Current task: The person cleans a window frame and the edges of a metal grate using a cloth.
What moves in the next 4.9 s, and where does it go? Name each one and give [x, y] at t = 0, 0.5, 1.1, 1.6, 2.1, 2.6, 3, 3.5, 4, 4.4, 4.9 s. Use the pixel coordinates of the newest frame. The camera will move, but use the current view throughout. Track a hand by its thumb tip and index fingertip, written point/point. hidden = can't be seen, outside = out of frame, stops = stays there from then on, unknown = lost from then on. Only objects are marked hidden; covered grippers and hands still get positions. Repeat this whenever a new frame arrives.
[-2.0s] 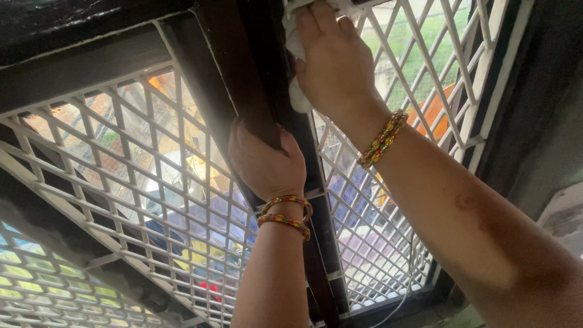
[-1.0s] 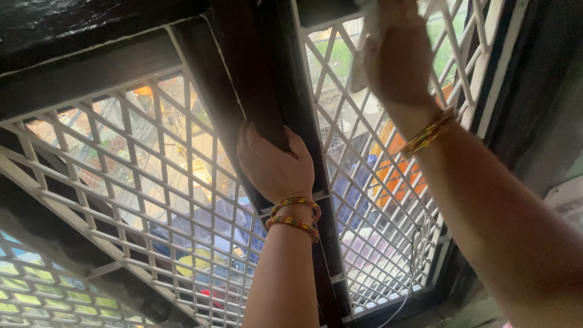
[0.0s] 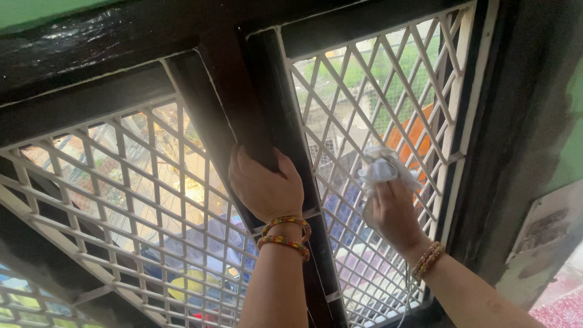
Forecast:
white cleaning cloth: [383, 170] [329, 163] [328, 187] [324, 207] [347, 236] [351, 178] [379, 205] [356, 99] [418, 188] [407, 80] [434, 133]
left hand: [272, 150]/[240, 143] [273, 147]/[238, 139] [273, 149]/[238, 142] [275, 148]/[239, 140] [274, 151]/[241, 145] [272, 154]/[237, 145] [273, 154]/[239, 144] [269, 152]/[235, 145] [265, 156]/[229, 148] [263, 155]/[228, 147] [269, 153]/[235, 144]
right hand: [371, 189]/[371, 171] [320, 184]/[324, 162] [315, 202]/[319, 189] [305, 229]/[303, 207] [334, 240]/[333, 248] [345, 185]/[347, 178] [376, 210]/[374, 210] [344, 111]/[346, 96] [406, 192]/[403, 192] [393, 110]/[388, 101] [415, 156]/[418, 133]

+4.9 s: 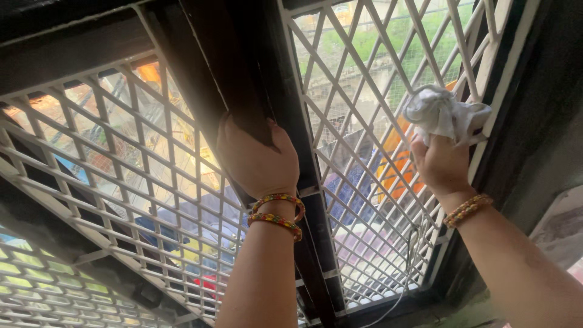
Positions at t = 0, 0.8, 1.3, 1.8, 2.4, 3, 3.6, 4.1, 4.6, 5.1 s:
white cleaning cloth: [444, 115] outside [509, 19] [521, 18] [532, 7] outside outside outside outside [527, 105]
left hand: [268, 123]/[233, 111] [272, 122]/[237, 106] [273, 128]/[219, 114] [356, 47]/outside [372, 63]/[369, 2] [366, 66]/[364, 8] [365, 64]/[364, 3] [368, 66]/[367, 6] [361, 54]/outside [352, 62]/[351, 6]
right hand: [421, 138]/[427, 114] [461, 29]/[477, 27] [460, 43]/[491, 15] [463, 46]/[498, 11] [480, 34]/[514, 1] outside outside outside outside [478, 137]/[486, 124]

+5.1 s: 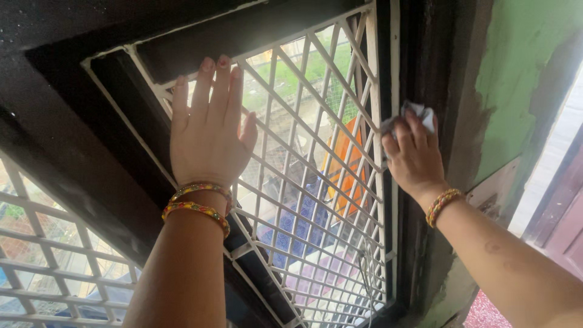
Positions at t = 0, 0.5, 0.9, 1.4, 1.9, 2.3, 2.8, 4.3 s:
white cleaning cloth: [412, 117] [398, 97] [371, 83] [378, 203] [356, 109] [372, 152] [334, 112] [316, 130]
right hand: [386, 149]/[388, 138] [381, 120]/[382, 107] [358, 98]/[375, 68] [374, 209]/[381, 195] [349, 121]/[358, 104] [359, 171]/[370, 148] [325, 125]/[334, 103] [315, 126]/[318, 110]

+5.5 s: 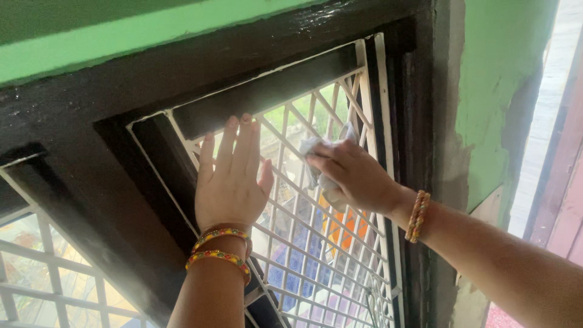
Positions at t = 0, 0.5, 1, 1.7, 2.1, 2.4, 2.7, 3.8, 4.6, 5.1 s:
white cleaning cloth: [323, 157] [326, 85] [350, 121] [345, 79] [351, 70] [362, 111] [358, 132] [353, 88] [334, 117] [323, 103]
left hand: [267, 161]/[253, 120] [261, 162]/[247, 122] [260, 165]/[244, 127] [258, 168]/[242, 133] [255, 169]/[239, 135] [252, 170]/[236, 138] [253, 171]/[237, 137] [259, 167]/[240, 134] stops
right hand: [321, 179]/[310, 156] [324, 129]/[318, 79] [350, 147]/[344, 119] [346, 106]/[347, 70] [350, 80]/[366, 65] [360, 121]/[369, 100] [363, 136]/[371, 119] [357, 97]/[366, 74] [342, 132]/[335, 109] [320, 127]/[316, 109]

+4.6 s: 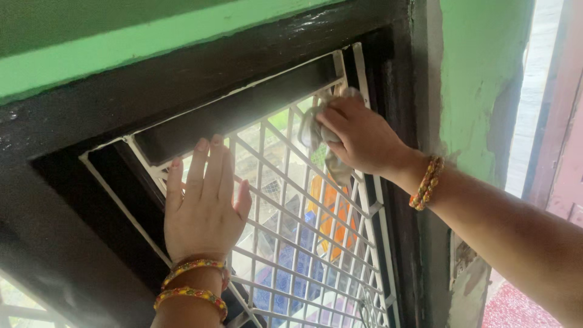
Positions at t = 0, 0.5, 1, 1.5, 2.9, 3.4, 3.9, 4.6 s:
white cleaning cloth: [319, 128] [306, 114] [312, 91] [334, 103] [384, 83] [394, 69] [396, 121] [360, 111]
left hand: [246, 184]/[223, 146] [244, 184]/[222, 147] [242, 183]/[221, 148] [238, 183]/[218, 151] [237, 188]/[217, 153] [235, 187]/[216, 156] [238, 186]/[216, 155] [237, 184]/[216, 151]
right hand: [328, 142]/[319, 119] [304, 139]/[300, 120] [311, 116]/[308, 103] [339, 127]/[334, 112] [384, 95]/[388, 68] [389, 88]/[404, 56] [391, 137]/[406, 119] [360, 125]/[365, 109]

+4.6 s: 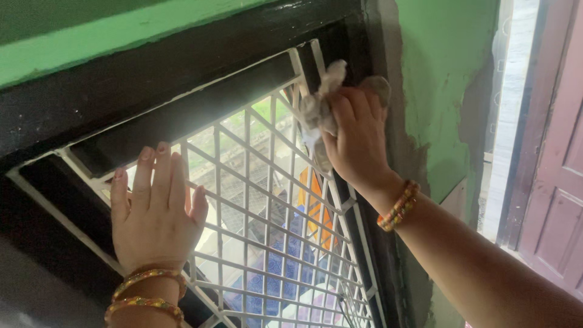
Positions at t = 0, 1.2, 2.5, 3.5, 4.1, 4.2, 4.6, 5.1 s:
white cleaning cloth: [323, 108] [230, 130] [236, 183] [263, 173] [270, 180] [273, 184] [294, 193] [179, 199]
left hand: [199, 189]/[175, 155] [199, 186]/[174, 151] [196, 186]/[169, 147] [118, 251]/[117, 248] [129, 225]/[127, 225] [129, 225]/[127, 225] [138, 223]/[135, 224] [134, 228]/[130, 220]
right hand: [326, 122]/[328, 105] [242, 165]/[232, 138] [239, 205]/[222, 181] [260, 196]/[254, 172] [269, 205]/[260, 180] [274, 207]/[261, 184] [288, 216]/[286, 200] [183, 242]/[163, 216]

